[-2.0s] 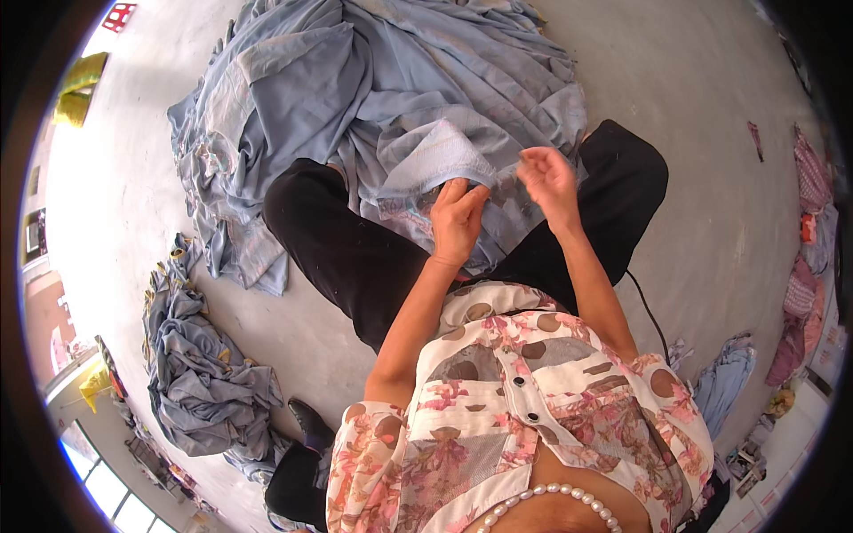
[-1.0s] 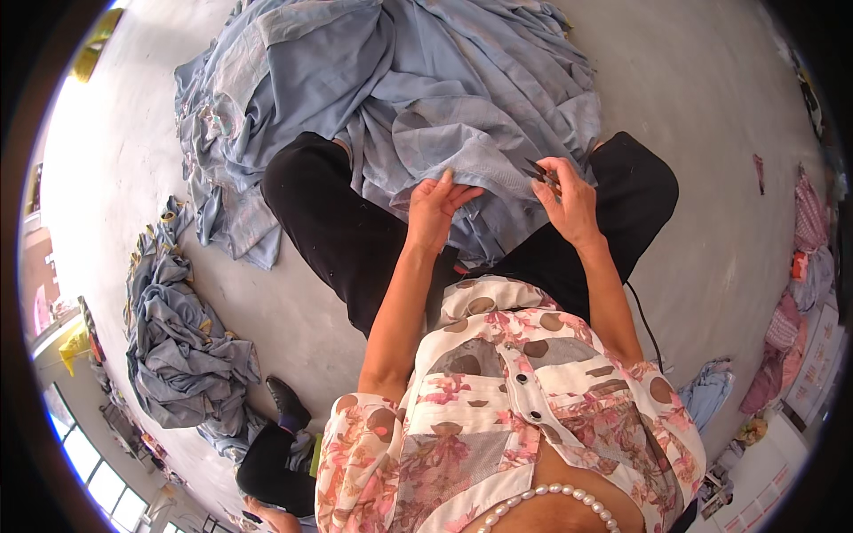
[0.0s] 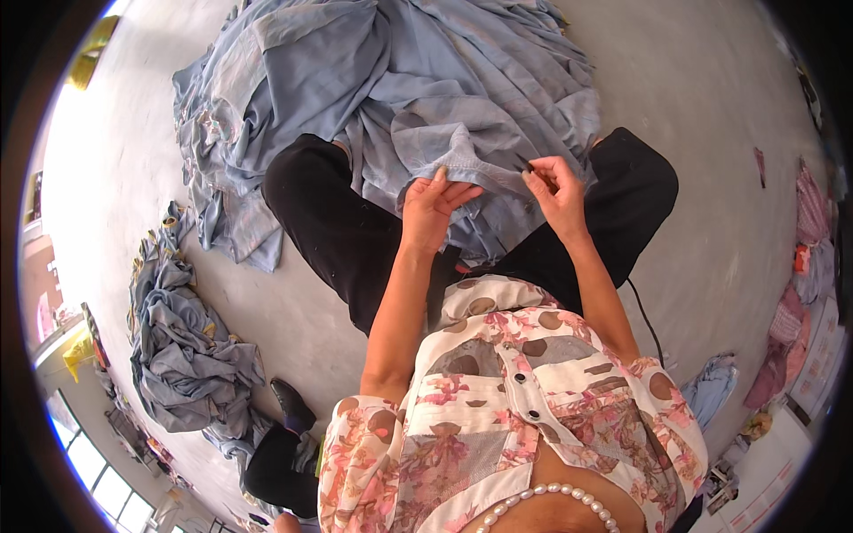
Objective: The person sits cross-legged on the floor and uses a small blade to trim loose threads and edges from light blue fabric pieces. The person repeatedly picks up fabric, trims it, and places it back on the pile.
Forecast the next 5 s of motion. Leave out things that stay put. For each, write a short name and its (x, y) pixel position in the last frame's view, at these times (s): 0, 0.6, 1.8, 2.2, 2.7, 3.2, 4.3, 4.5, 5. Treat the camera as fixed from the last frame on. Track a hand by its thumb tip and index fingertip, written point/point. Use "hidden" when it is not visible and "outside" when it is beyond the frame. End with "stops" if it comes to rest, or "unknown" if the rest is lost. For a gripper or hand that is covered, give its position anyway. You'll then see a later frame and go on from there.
small thread snips: (536, 172) (494, 176) (490, 177) (493, 180) (498, 178) (502, 182) (509, 183) (514, 185) (540, 191)
left hand: (440, 172)/(458, 170) (434, 173)/(451, 170) (473, 191)/(472, 185) (468, 197)/(472, 190) (471, 201)/(479, 176) (472, 209)/(481, 186) (493, 198)/(496, 190) (463, 192)/(470, 183) (474, 187)/(471, 174)
right hand: (526, 174)/(533, 167) (488, 181)/(496, 170) (485, 186)/(501, 175) (487, 184)/(503, 178) (495, 186)/(507, 183) (499, 191)/(513, 188) (497, 187)/(501, 182) (502, 188)/(506, 185) (521, 191)/(523, 184)

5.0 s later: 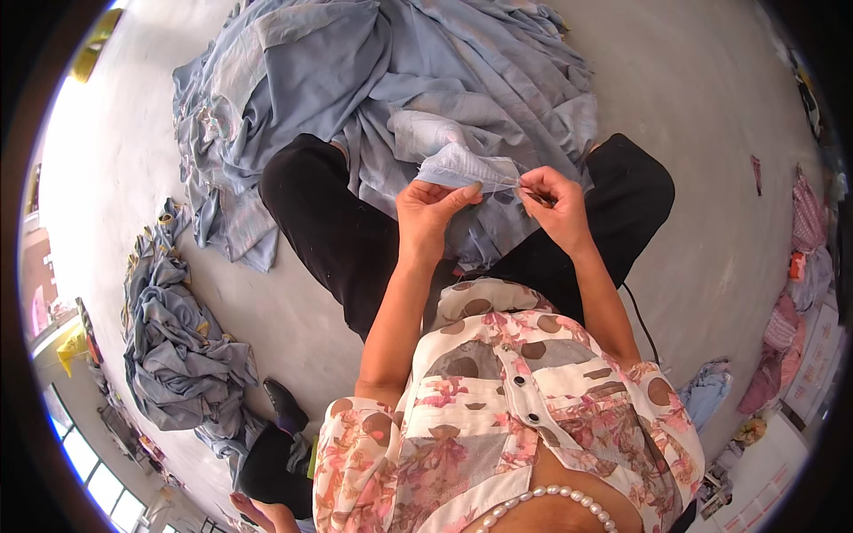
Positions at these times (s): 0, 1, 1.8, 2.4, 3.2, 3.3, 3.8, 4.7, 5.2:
small thread snips: (537, 195) (538, 177) (503, 177) (521, 157) (515, 189) (515, 193) (589, 171) (591, 198) (535, 182)
light blue fabric piece: (460, 155) (454, 154) (451, 152) (461, 159) (458, 161) (455, 162) (464, 155) (481, 157) (475, 162)
left hand: (473, 190)/(469, 177) (459, 180)/(457, 157) (478, 190)/(472, 176) (491, 204)/(482, 202) (501, 209)/(490, 199) (514, 211)/(502, 194) (397, 174)/(422, 157) (462, 164)/(482, 160) (468, 174)/(487, 167)
right hand: (518, 195)/(521, 188) (526, 181)/(531, 173) (494, 187)/(509, 173) (510, 158)/(523, 155) (500, 189)/(510, 174) (499, 192)/(507, 182) (568, 175)/(570, 174) (580, 199)/(585, 193) (528, 191)/(542, 175)

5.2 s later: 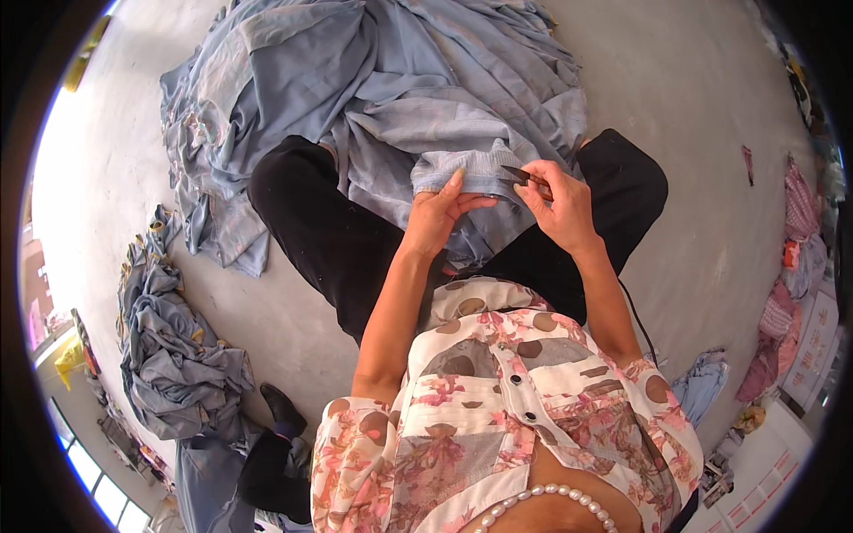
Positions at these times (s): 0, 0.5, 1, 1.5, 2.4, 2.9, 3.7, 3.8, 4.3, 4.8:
small thread snips: (525, 179) (502, 176) (496, 174) (527, 153) (498, 186) (530, 150) (524, 182) (523, 186) (518, 157) (490, 182)
light blue fabric piece: (464, 160) (455, 158) (453, 155) (455, 159) (452, 166) (453, 162) (433, 147) (436, 138) (266, 74) (266, 74)
left hand: (457, 172)/(477, 165) (461, 177)/(488, 183) (459, 176)/(485, 181) (464, 181)/(478, 178) (482, 197)/(485, 170) (487, 203)/(499, 169) (443, 170)/(456, 170) (428, 149)/(437, 147) (168, 168)/(177, 146) (435, 220)/(422, 210)
right hand: (518, 188)/(532, 171) (495, 186)/(509, 171) (491, 185)/(507, 171) (519, 162)/(526, 156) (492, 192)/(505, 182) (513, 155)/(518, 143) (466, 210)/(467, 204) (505, 186)/(499, 183) (500, 155)/(497, 162) (481, 190)/(489, 189)

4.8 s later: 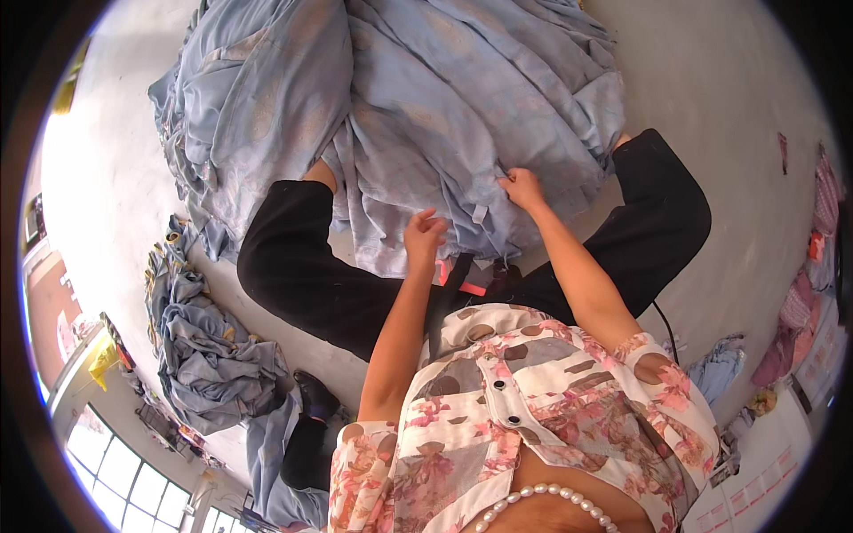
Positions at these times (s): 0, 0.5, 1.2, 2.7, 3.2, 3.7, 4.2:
small thread snips: (505, 173) (475, 123) (463, 130) (498, 190) (344, 280) hidden hidden
light blue fabric piece with white tag: (446, 167) (422, 169) (423, 169) (406, 146) (421, 141) (398, 122) (450, 143)
left hand: (449, 221)/(437, 210) (420, 195)/(427, 177) (391, 148)/(414, 140) (451, 208)/(443, 195) (433, 174)/(443, 171) (329, 134)/(362, 113) (383, 163)/(394, 152)
right hand: (497, 183)/(505, 181) (462, 130)/(463, 137) (432, 146)/(446, 145) (480, 193)/(486, 199) (362, 274)/(358, 265) (442, 199)/(457, 176) (572, 191)/(583, 188)

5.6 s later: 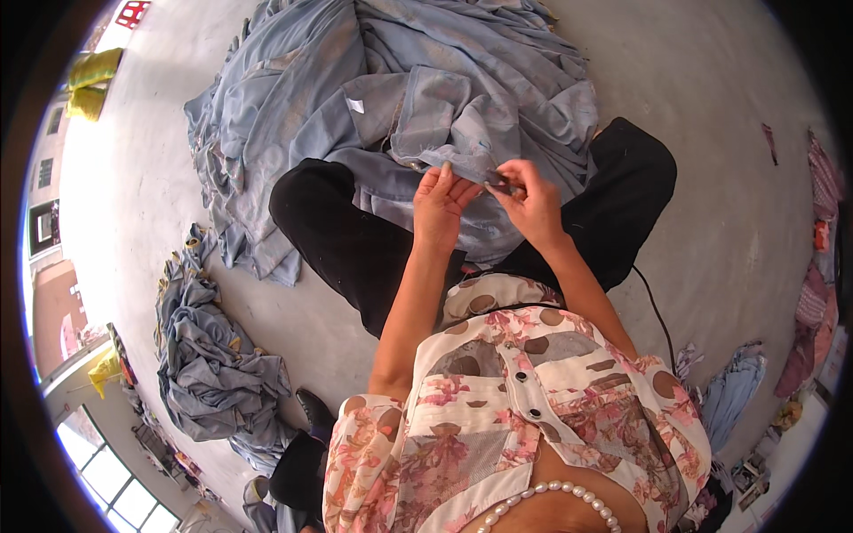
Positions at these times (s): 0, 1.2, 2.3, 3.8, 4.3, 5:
small thread snips: (504, 185) (482, 166) (499, 166) (503, 174) (502, 177) (518, 207)
left hand: (447, 167)/(454, 165) (422, 158)/(435, 159) (446, 162)/(459, 167) (481, 182)/(482, 179) (497, 200)/(505, 195) (459, 159)/(473, 159)
right hand: (495, 184)/(502, 173) (475, 174)/(485, 160) (489, 168)/(501, 162) (495, 174)/(508, 169) (494, 188)/(501, 179) (514, 199)/(515, 195)

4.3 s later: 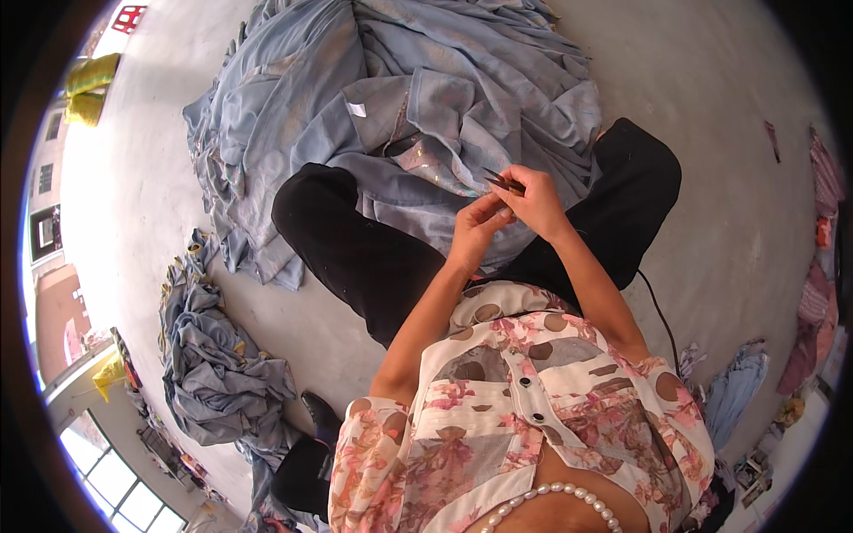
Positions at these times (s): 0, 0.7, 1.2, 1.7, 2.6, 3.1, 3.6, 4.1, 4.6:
small thread snips: (504, 183) (520, 213) (530, 213) (511, 174) (494, 176) (495, 172) (500, 171) (503, 169) (506, 161)
left hand: (499, 206)/(507, 201) (460, 166)/(475, 164) (442, 156)/(476, 153) (407, 156)/(436, 141) (433, 160)/(455, 148) (434, 163)/(461, 152) (437, 163)/(467, 153) (445, 164)/(476, 160) (457, 169)/(485, 171)
right hand: (496, 194)/(503, 184) (517, 205)/(517, 202) (528, 204)/(526, 198) (504, 180)/(512, 167) (489, 182)/(501, 168) (486, 184)/(504, 169) (492, 180)/(507, 166) (492, 180)/(508, 168) (501, 166)/(510, 166)

